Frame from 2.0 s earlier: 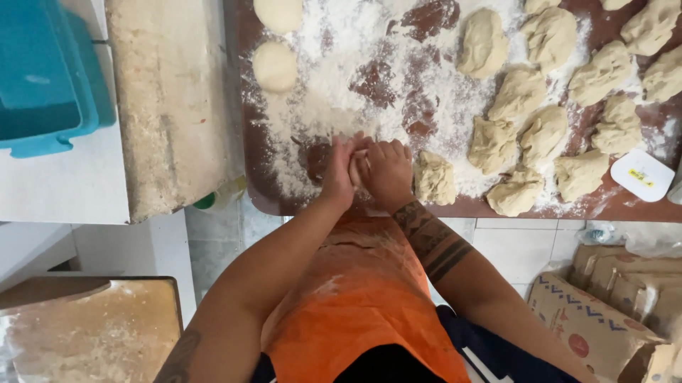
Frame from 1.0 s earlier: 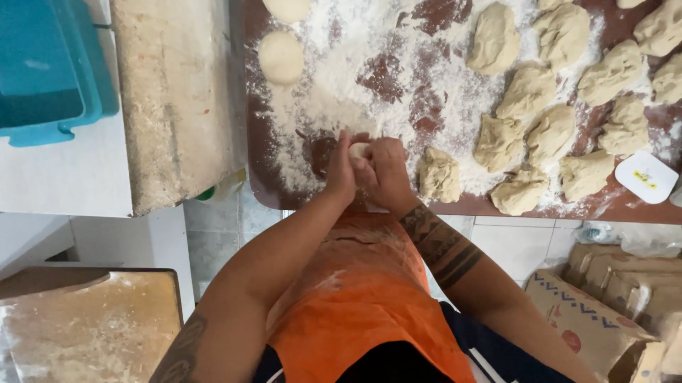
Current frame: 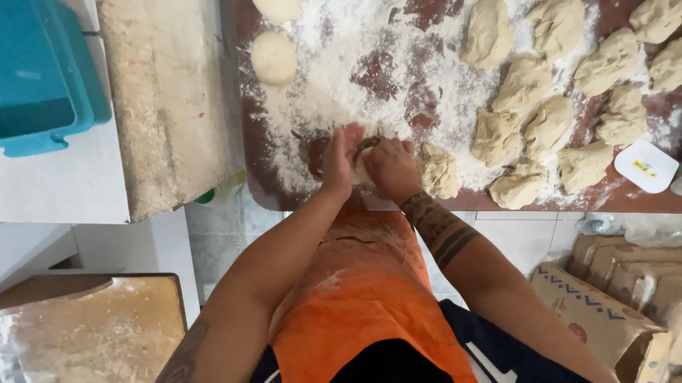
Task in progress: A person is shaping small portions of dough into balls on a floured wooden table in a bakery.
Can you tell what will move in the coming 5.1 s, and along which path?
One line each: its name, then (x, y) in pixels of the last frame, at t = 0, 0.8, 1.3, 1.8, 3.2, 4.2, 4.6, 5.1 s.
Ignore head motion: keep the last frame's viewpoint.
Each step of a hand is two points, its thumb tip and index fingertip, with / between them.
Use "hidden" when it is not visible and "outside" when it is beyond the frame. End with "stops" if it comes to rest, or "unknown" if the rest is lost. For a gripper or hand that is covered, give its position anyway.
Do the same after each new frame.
dough portion: (364, 166) (364, 171) (293, 145) (275, 115) (278, 127) stops
dough portion: (439, 172) (439, 172) (439, 172) (435, 169) (395, 168) (372, 160) (382, 173) (384, 163)
left hand: (336, 129)/(357, 119) (334, 136)/(355, 136) (281, 138)/(280, 123) (303, 128)/(285, 99) (377, 140)/(369, 136) (348, 142)/(339, 150) (364, 148)/(365, 148) (351, 145)/(350, 142)
right hand: (363, 160)/(375, 163) (358, 160)/(372, 166) (387, 174)/(388, 167) (431, 187)/(429, 185) (393, 133)/(383, 137) (381, 139)/(369, 125) (370, 143)/(364, 156) (376, 163)/(383, 151)

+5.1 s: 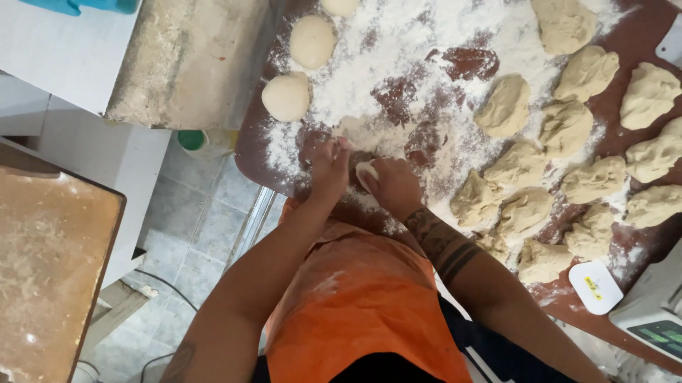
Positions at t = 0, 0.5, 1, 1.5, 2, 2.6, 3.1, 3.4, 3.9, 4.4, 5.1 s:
dough portion: (368, 174) (363, 173) (366, 162) (348, 171) (352, 171) (355, 178) (359, 186) (355, 179) (356, 189) stops
left hand: (345, 145)/(347, 144) (355, 145)/(352, 161) (350, 140)/(358, 158) (326, 149)/(350, 138) (335, 145)/(360, 151) (328, 150)/(365, 145) (330, 148)/(354, 144) (328, 149)/(363, 144) (329, 149)/(358, 143) (333, 148)/(351, 150) (333, 153)/(362, 145)
right hand: (362, 173)/(373, 166) (364, 168)/(370, 165) (365, 151)/(366, 142) (338, 188)/(346, 151) (341, 179)/(351, 159) (349, 167)/(361, 175) (360, 172)/(372, 178) (343, 177)/(361, 173) (352, 171)/(363, 170) (342, 178)/(355, 181) (347, 173)/(364, 173)

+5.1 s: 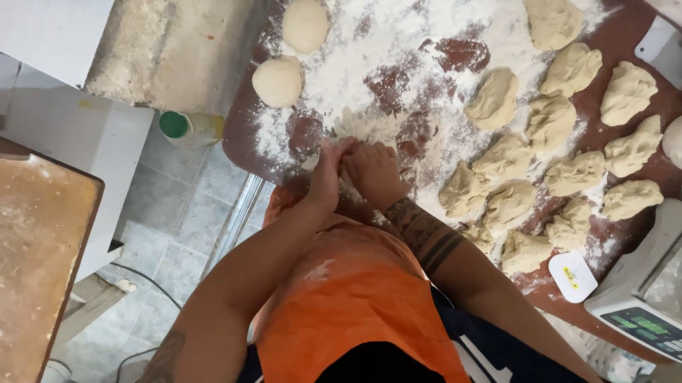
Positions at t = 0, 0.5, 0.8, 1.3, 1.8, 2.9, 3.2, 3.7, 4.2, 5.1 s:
dough portion: (347, 173) (346, 171) (351, 171) (350, 175) (288, 162) (251, 140) (264, 140) stops
dough portion: (464, 190) (464, 190) (464, 190) (464, 190) (464, 190) (457, 179) (463, 189) (429, 184) (392, 170) (377, 163)
left hand: (325, 138)/(354, 132) (330, 140)/(345, 145) (324, 138)/(358, 139) (328, 143)/(340, 138) (276, 144)/(274, 140) (303, 177)/(301, 147) (392, 189)/(391, 168) (444, 160)/(431, 178) (388, 139)/(364, 149) (368, 153)/(355, 145)
right hand: (339, 160)/(355, 161) (339, 172)/(350, 172) (353, 163)/(364, 165) (350, 167)/(359, 168) (334, 179)/(349, 151) (442, 205)/(468, 172) (468, 188)/(467, 174) (450, 172)/(436, 162) (436, 160)/(415, 147) (386, 147)/(384, 137)

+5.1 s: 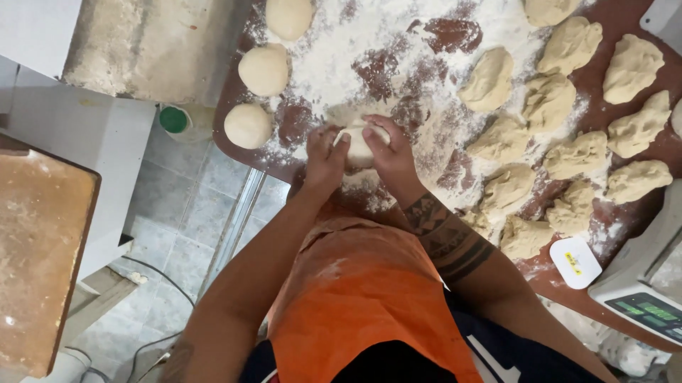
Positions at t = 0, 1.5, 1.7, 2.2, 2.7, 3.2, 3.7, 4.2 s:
dough portion: (359, 146) (347, 159) (330, 160) (335, 153) (335, 148) (340, 148) (342, 166) (340, 163)
left hand: (348, 135)/(336, 128) (313, 146)/(323, 152) (306, 134)/(331, 135) (313, 134)/(345, 127) (308, 126)/(342, 119) (308, 125)/(345, 115) (314, 129)/(345, 132) (314, 138)/(342, 137)
right hand: (364, 127)/(364, 118) (336, 147)/(346, 146) (316, 180)/(320, 144) (318, 165)/(336, 140) (325, 144)/(339, 141) (332, 145)/(349, 145) (346, 156)/(356, 158) (327, 157)/(337, 158)

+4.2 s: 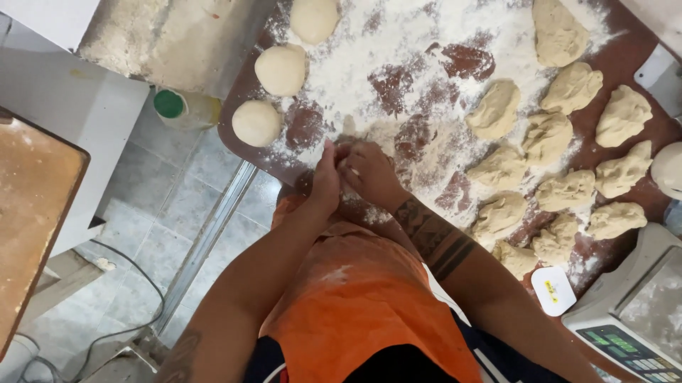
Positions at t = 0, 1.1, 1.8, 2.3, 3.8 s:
left hand: (325, 144)/(351, 146) (320, 136)/(342, 133) (321, 139)/(355, 135) (323, 141)/(359, 143) (332, 148)/(336, 147)
right hand: (337, 165)/(346, 167) (347, 168)/(358, 169) (348, 154)/(362, 162) (341, 168)/(357, 167) (366, 162)/(365, 151)

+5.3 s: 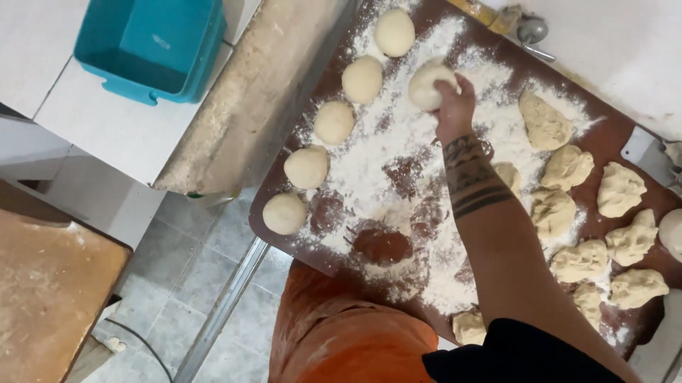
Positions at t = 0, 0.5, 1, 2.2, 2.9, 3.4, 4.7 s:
dough portion: (430, 87) (433, 55) (433, 55) hidden hidden hidden hidden
dough portion: (545, 122) (545, 122) (540, 115) (428, 262) (391, 264) (373, 265) (375, 256)
right hand: (438, 81)/(461, 77) (452, 84)/(472, 75) (544, 134)/(544, 134) (467, 256)/(436, 245) (417, 267)/(407, 241) (371, 251)/(374, 253) (370, 242)/(376, 242)

